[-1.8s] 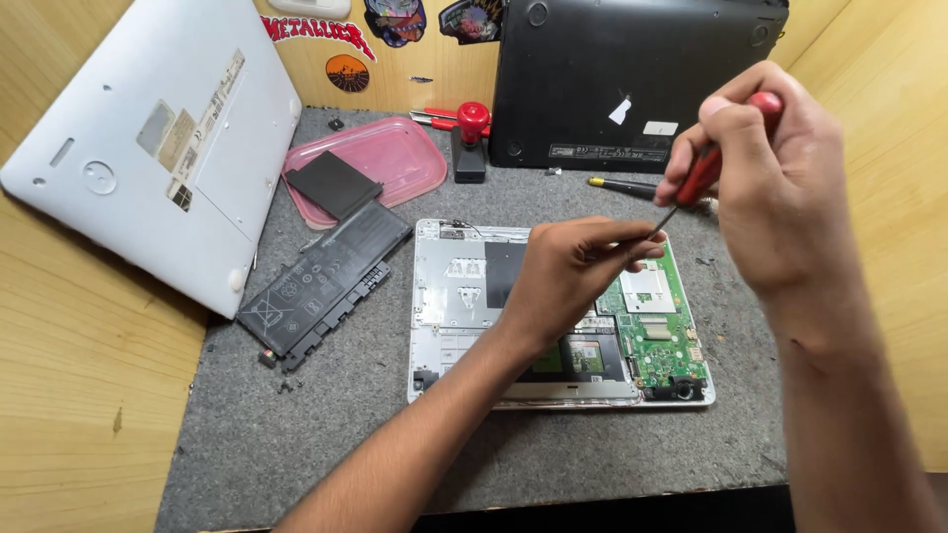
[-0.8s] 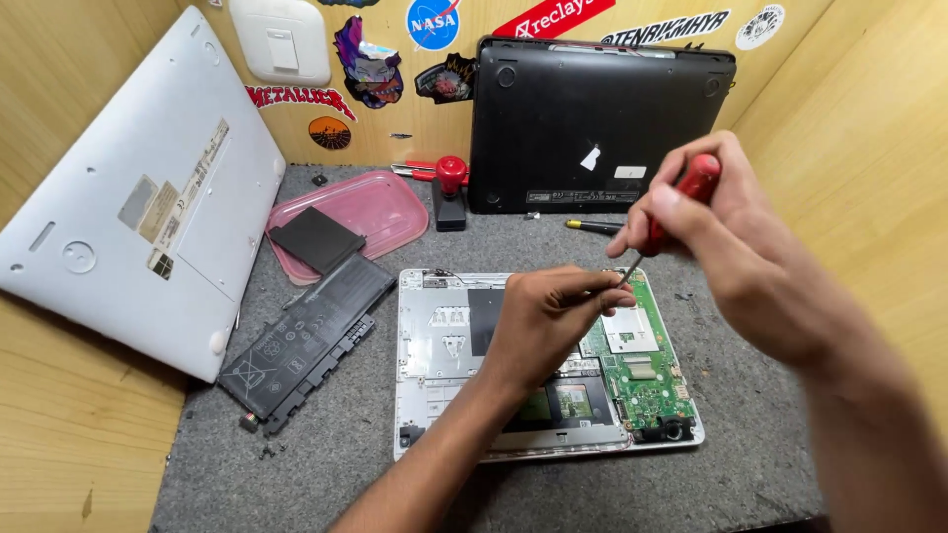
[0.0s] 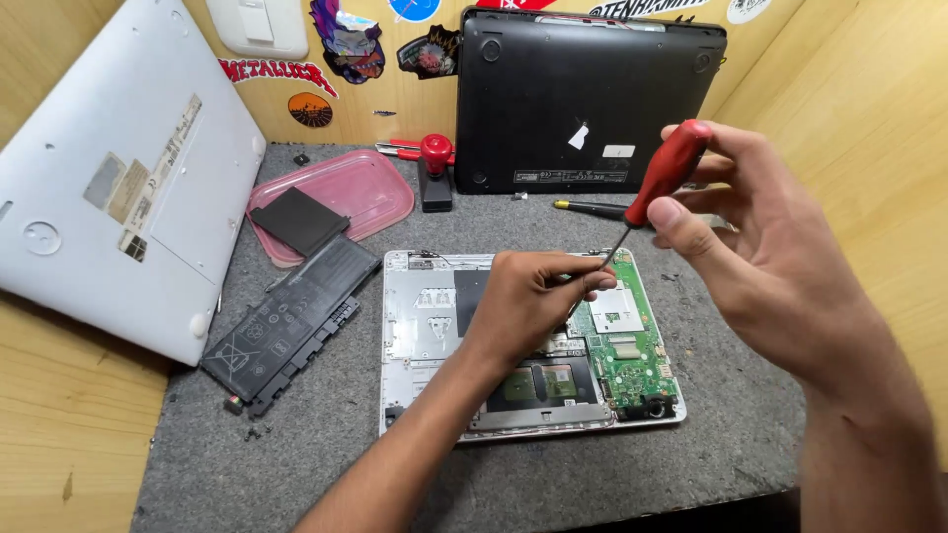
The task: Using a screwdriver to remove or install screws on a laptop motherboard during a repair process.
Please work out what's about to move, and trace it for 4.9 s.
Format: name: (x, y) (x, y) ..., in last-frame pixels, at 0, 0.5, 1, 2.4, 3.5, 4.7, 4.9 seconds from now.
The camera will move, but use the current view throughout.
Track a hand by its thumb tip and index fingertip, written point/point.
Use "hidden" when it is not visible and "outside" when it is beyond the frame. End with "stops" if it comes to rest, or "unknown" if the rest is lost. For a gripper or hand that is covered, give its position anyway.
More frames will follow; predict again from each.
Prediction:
red-handled screwdriver: (630, 227) (651, 241) (648, 250) (661, 263) (639, 239) stops
left hand: (617, 285)/(616, 269) (619, 292)/(620, 282) (621, 301)/(613, 295) (620, 294)/(628, 286) (606, 282)/(613, 272) stops
right hand: (659, 208)/(670, 153) (681, 155)/(695, 171) (693, 174)/(676, 164) (711, 236)/(737, 168) (681, 214)/(707, 102) (673, 211)/(677, 108) (678, 210)/(683, 111)

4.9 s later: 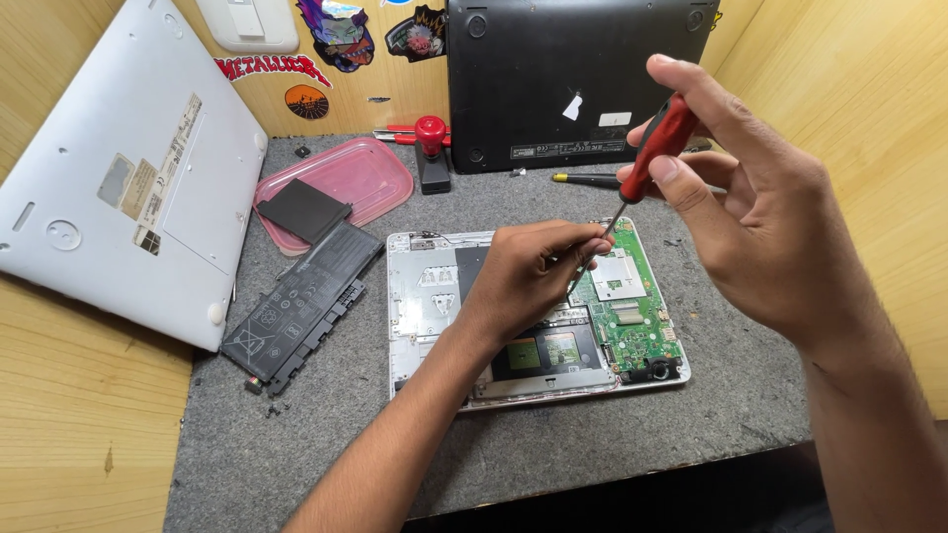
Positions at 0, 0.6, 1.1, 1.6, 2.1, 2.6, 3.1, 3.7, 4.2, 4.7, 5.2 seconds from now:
red-handled screwdriver: (625, 203) (624, 202) (624, 203) (629, 202) (627, 196) (635, 207) (641, 200) (609, 140) (562, 119) (563, 118) (571, 123)
left hand: (600, 248)/(608, 236) (604, 246)/(608, 238) (605, 246)/(610, 234) (608, 250)/(609, 240) (615, 252)/(606, 246) (616, 262)/(605, 252) (611, 253)/(605, 247) (565, 205)/(567, 198) (549, 191)/(549, 178) (547, 191)/(549, 179) (556, 196)/(555, 183)
right hand: (659, 166)/(656, 66) (659, 169)/(654, 71) (655, 168)/(655, 71) (650, 158)/(664, 79) (653, 174)/(658, 90) (651, 173)/(664, 112) (669, 170)/(682, 59) (733, 150)/(708, 146) (567, 284)/(570, 278) (598, 272)/(592, 258) (605, 281)/(601, 273)

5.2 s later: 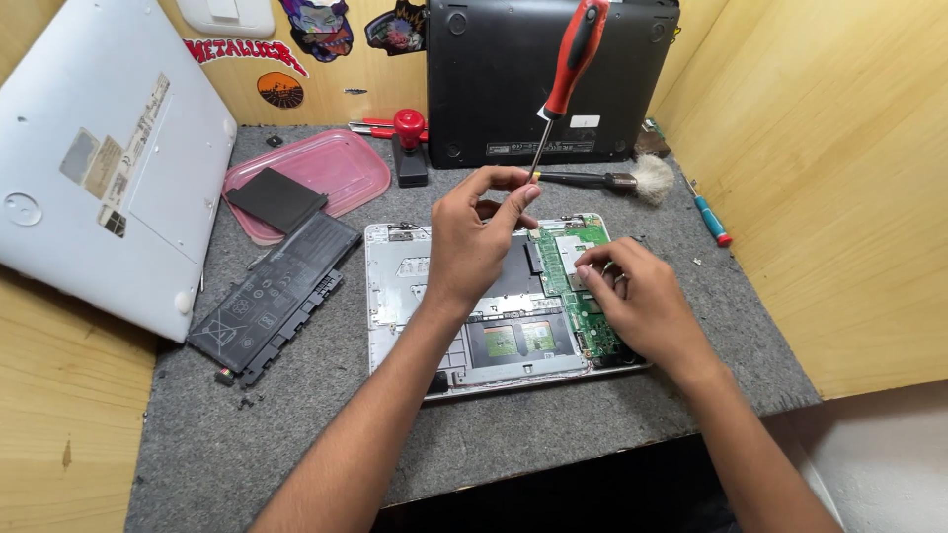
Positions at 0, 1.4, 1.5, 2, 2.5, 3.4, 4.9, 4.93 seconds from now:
red-handled screwdriver: (551, 118) (576, 142) (574, 140) (568, 136) (685, 256) (765, 242) (709, 196) (709, 195)
left hand: (537, 188)/(535, 176) (552, 206)/(551, 205) (551, 205)/(549, 204) (550, 204)/(547, 205) (652, 306)/(649, 288) (636, 351)/(641, 303) (622, 354)/(611, 268) (622, 354)/(611, 268)
right hand: (579, 272)/(575, 265) (730, 288)/(731, 291) (728, 289)/(727, 291) (759, 281)/(744, 279) (663, 274)/(663, 247) (730, 256)/(724, 250) (683, 202)/(679, 208) (683, 202)/(678, 208)

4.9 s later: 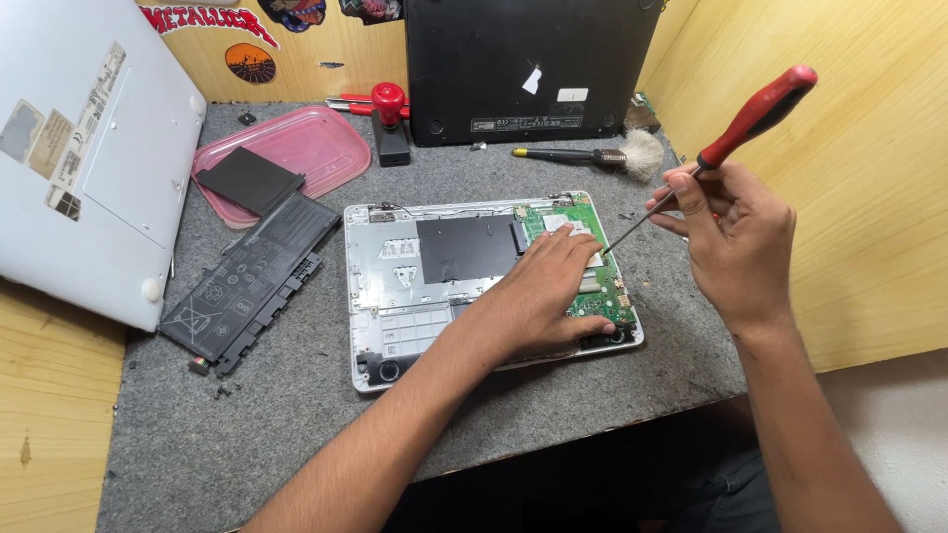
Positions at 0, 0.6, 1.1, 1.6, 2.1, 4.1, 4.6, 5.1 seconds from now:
red-handled screwdriver: (701, 167) (711, 158) (651, 174) (669, 137) (698, 147) (714, 200) (706, 167) (666, 142)
left hand: (611, 334)/(600, 247) (639, 233)/(656, 234) (623, 231)/(628, 239) (636, 234)/(638, 226) (646, 234)/(654, 203) (653, 245)/(668, 224) (652, 229)/(657, 214) (641, 221)/(639, 207)
right hand: (674, 175)/(669, 181) (686, 161)/(696, 151) (740, 47)/(702, 124) (734, 49)/(723, 51) (767, 78)/(745, 79) (867, 114)/(829, 170) (794, 69)/(753, 77) outside/(687, 23)

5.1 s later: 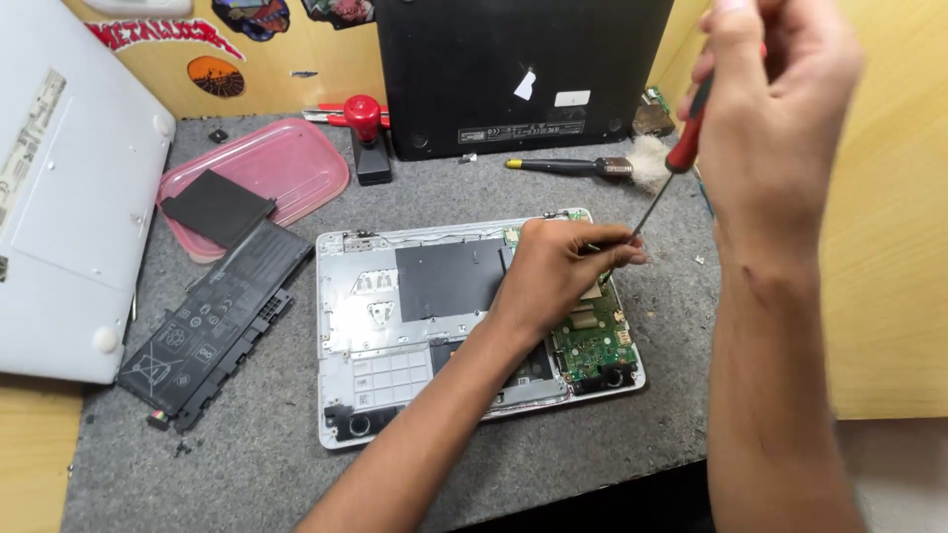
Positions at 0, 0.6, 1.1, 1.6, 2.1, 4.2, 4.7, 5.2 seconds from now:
red-handled screwdriver: (673, 170) (693, 192) (633, 196) (699, 173) (740, 172) (910, 382) (846, 375) (771, 367)
opened white laptop with green motherboard: (476, 323) (476, 323) (476, 323) (476, 323) (476, 323) (529, 335) (520, 294) (511, 278)
left hand: (644, 255)/(643, 237) (644, 270)/(651, 253) (645, 267)/(641, 241) (709, 211)/(701, 193) (695, 214)/(710, 223) (551, 516)/(541, 371) (514, 452)/(497, 329) (507, 429)/(494, 349)
right hand: outside/(699, 31) (815, 20)/(806, 122) (659, 110)/(690, 136) (795, 29)/(784, 127) (813, 128)/(830, 152) outside unknown

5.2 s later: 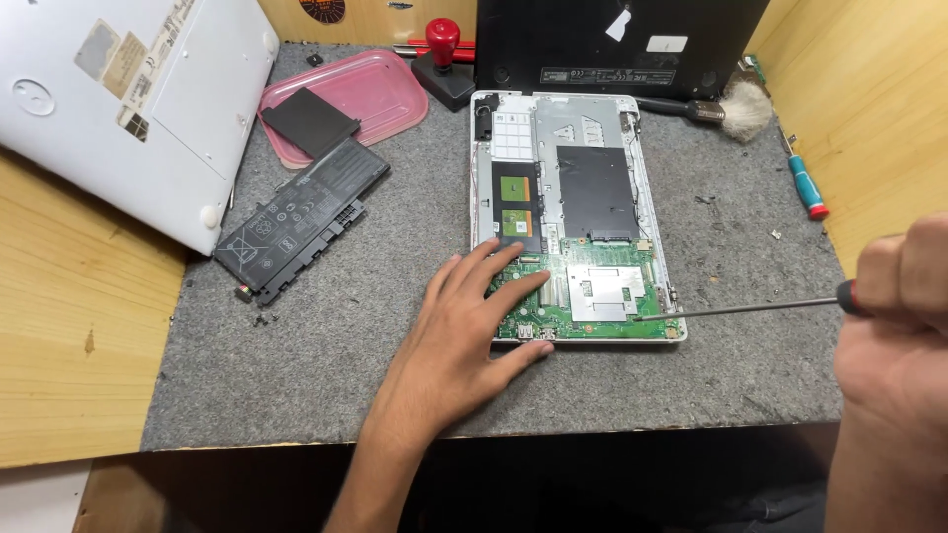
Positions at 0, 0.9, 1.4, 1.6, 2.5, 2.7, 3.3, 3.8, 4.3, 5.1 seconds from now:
red-handled screwdriver: (841, 299) (734, 286) (802, 282) (813, 284) (749, 290) (745, 288) (739, 282) (703, 265) (688, 284) (673, 288)
left hand: (548, 352)/(546, 274) (545, 346)/(545, 274) (533, 319)/(521, 309) (543, 328)/(520, 321) (548, 353)/(543, 314) (547, 351)/(544, 313) (547, 351)/(544, 312) (655, 317)/(683, 275) (650, 330)/(684, 286) (634, 319)/(650, 306)
right hand: outside (878, 185)/(897, 276) (937, 233)/(945, 300) (938, 237)/outside (848, 224)/(898, 289) (840, 221)/(894, 283) (875, 184)/(898, 273) (867, 88)/(840, 228) (795, 276)/(842, 219) (747, 291)/(815, 235)

